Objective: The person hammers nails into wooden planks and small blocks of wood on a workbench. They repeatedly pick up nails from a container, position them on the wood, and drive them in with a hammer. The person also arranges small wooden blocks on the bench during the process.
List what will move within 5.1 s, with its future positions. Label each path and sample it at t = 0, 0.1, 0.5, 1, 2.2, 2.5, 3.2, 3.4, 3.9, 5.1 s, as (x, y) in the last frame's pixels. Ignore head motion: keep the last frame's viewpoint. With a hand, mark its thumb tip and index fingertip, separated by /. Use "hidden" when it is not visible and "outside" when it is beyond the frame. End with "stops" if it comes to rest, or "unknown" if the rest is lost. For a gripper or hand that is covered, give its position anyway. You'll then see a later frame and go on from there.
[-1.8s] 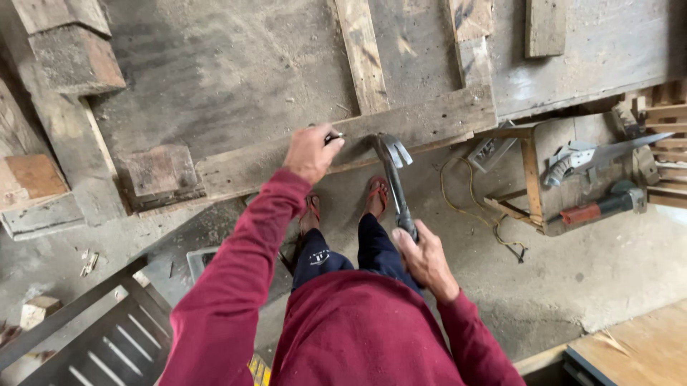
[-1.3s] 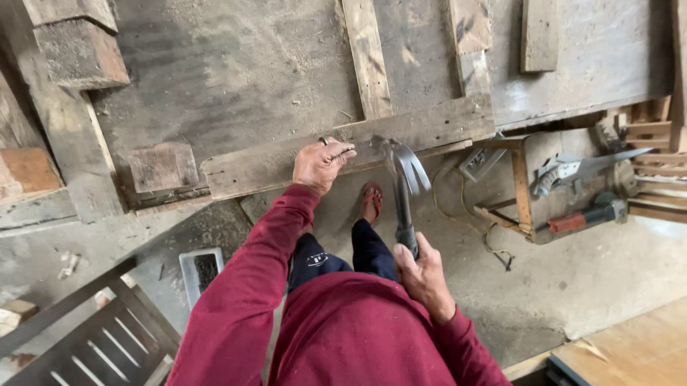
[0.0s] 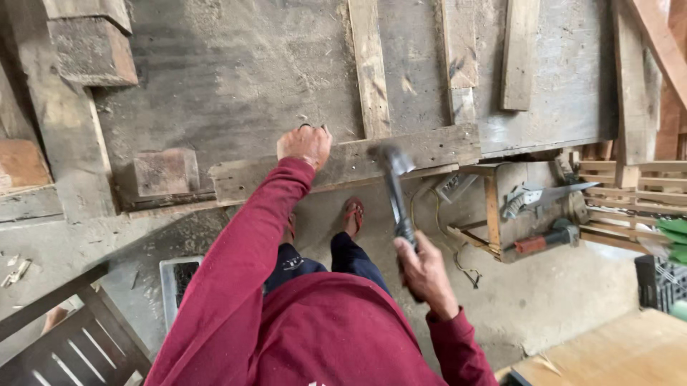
claw hammer with dark grip: (398, 209) (455, 193) (388, 216) (384, 106) (364, 110) stops
bunch of dark nails: (311, 127) hidden hidden hidden hidden hidden (170, 247) (170, 253) (170, 248) (175, 249)
wide weathered plank with nail holes: (348, 163) (348, 163) (348, 163) (342, 181) (294, 200) (291, 199) (312, 201) stops
small square wooden block: (165, 173) (165, 173) (165, 173) (165, 173) (211, 243) hidden hidden hidden hidden hidden
left hand: (324, 131)/(316, 145) (327, 132)/(322, 141) (326, 130)/(318, 143) (328, 137)/(318, 147) (228, 231)/(179, 241) (162, 257)/(150, 246) (179, 243)/(176, 242) (175, 245)/(173, 246) (175, 242)/(178, 246) (182, 244)/(182, 243)
right hand: (400, 238)/(402, 244) (442, 236)/(438, 243) (386, 242)/(387, 250) (411, 150)/(423, 139) (253, 236)/(217, 198) (251, 239)/(215, 210) (227, 245)/(229, 215) (227, 253)/(227, 224) (228, 245)/(231, 219) (230, 247)/(230, 219)

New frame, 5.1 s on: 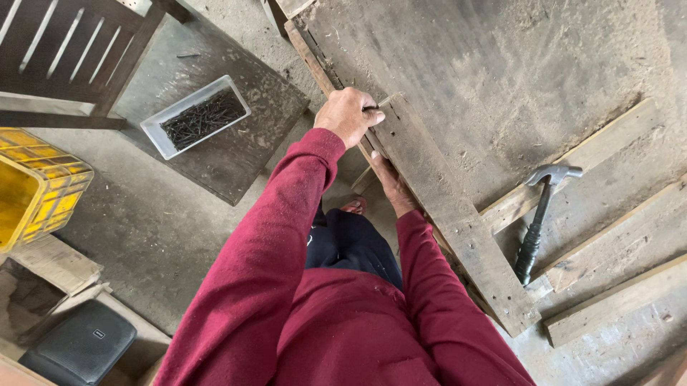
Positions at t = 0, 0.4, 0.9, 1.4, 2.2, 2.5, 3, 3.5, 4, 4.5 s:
claw hammer with dark grip: (538, 220) (538, 220) (548, 206) (557, 199) (435, 168) (426, 153) (434, 177) (415, 182) (390, 198) (398, 202)
bunch of dark nails: (369, 108) (375, 138) (382, 178) (413, 180) (371, 144) (354, 120) (372, 115) (387, 110) (412, 91) (412, 94)
left hand: (382, 115)/(376, 112) (360, 99)/(367, 107) (384, 152)/(405, 142) (408, 158)/(425, 154) (380, 126)/(401, 115) (364, 106)/(375, 98) (369, 101)/(374, 110) (402, 124)/(408, 120) (427, 98)/(428, 91) (419, 107)/(426, 97)
right hand: (375, 156)/(393, 139) (370, 170)/(401, 150) (559, 240)/(580, 232) (554, 235)/(568, 230) (393, 191)/(405, 193) (374, 158)/(388, 156) (385, 172)/(400, 172) (382, 180)/(391, 189) (377, 211)/(376, 216) (381, 209)/(380, 218)

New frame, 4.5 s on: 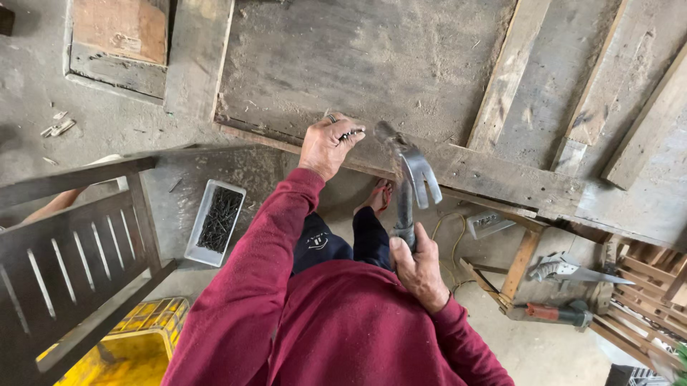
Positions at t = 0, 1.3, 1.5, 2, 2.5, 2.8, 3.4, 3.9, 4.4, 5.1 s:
claw hammer with dark grip: (405, 204) (577, 228) (528, 246) (442, 190) (387, 191) (389, 190) (387, 208) (418, 210) (537, 342) (388, 212)
bunch of dark nails: (349, 134) (307, 103) (305, 93) (303, 100) (277, 123) (283, 143) (315, 151) (294, 139) hidden hidden
left hand: (361, 138)/(360, 128) (311, 102)/(301, 102) (308, 98)/(303, 100) (308, 101)/(300, 103) (271, 107)/(272, 113) (298, 131)/(299, 135) (326, 146)/(323, 137) (307, 146)/(303, 112) (322, 166)/(325, 105) (327, 153)/(334, 108)
right hand: (392, 236)/(398, 239) (515, 248)/(483, 221) (432, 231)/(421, 222) (407, 228)/(405, 220) (384, 218)/(387, 219) (388, 223)/(388, 224) (384, 238)/(392, 239) (394, 248)/(391, 240) (465, 316)/(427, 274) (394, 221)/(394, 226)

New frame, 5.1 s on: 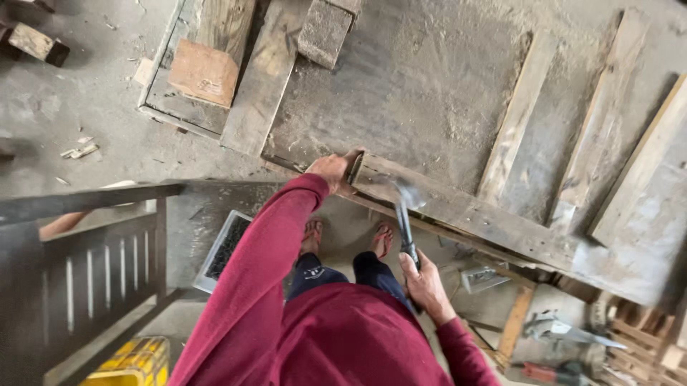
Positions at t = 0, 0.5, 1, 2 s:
claw hammer with dark grip: (407, 236) (391, 224) (436, 201) (534, 176)
wide weathered plank with nail holes: (462, 212) (462, 212) (462, 212) (444, 189)
left hand: (347, 181)/(357, 142) (336, 178)/(350, 147) (332, 189)/(325, 183) (443, 173)/(438, 177)
right hand: (413, 243)/(411, 249) (396, 247)/(398, 248) (444, 233)/(444, 232) (501, 215)/(496, 206)

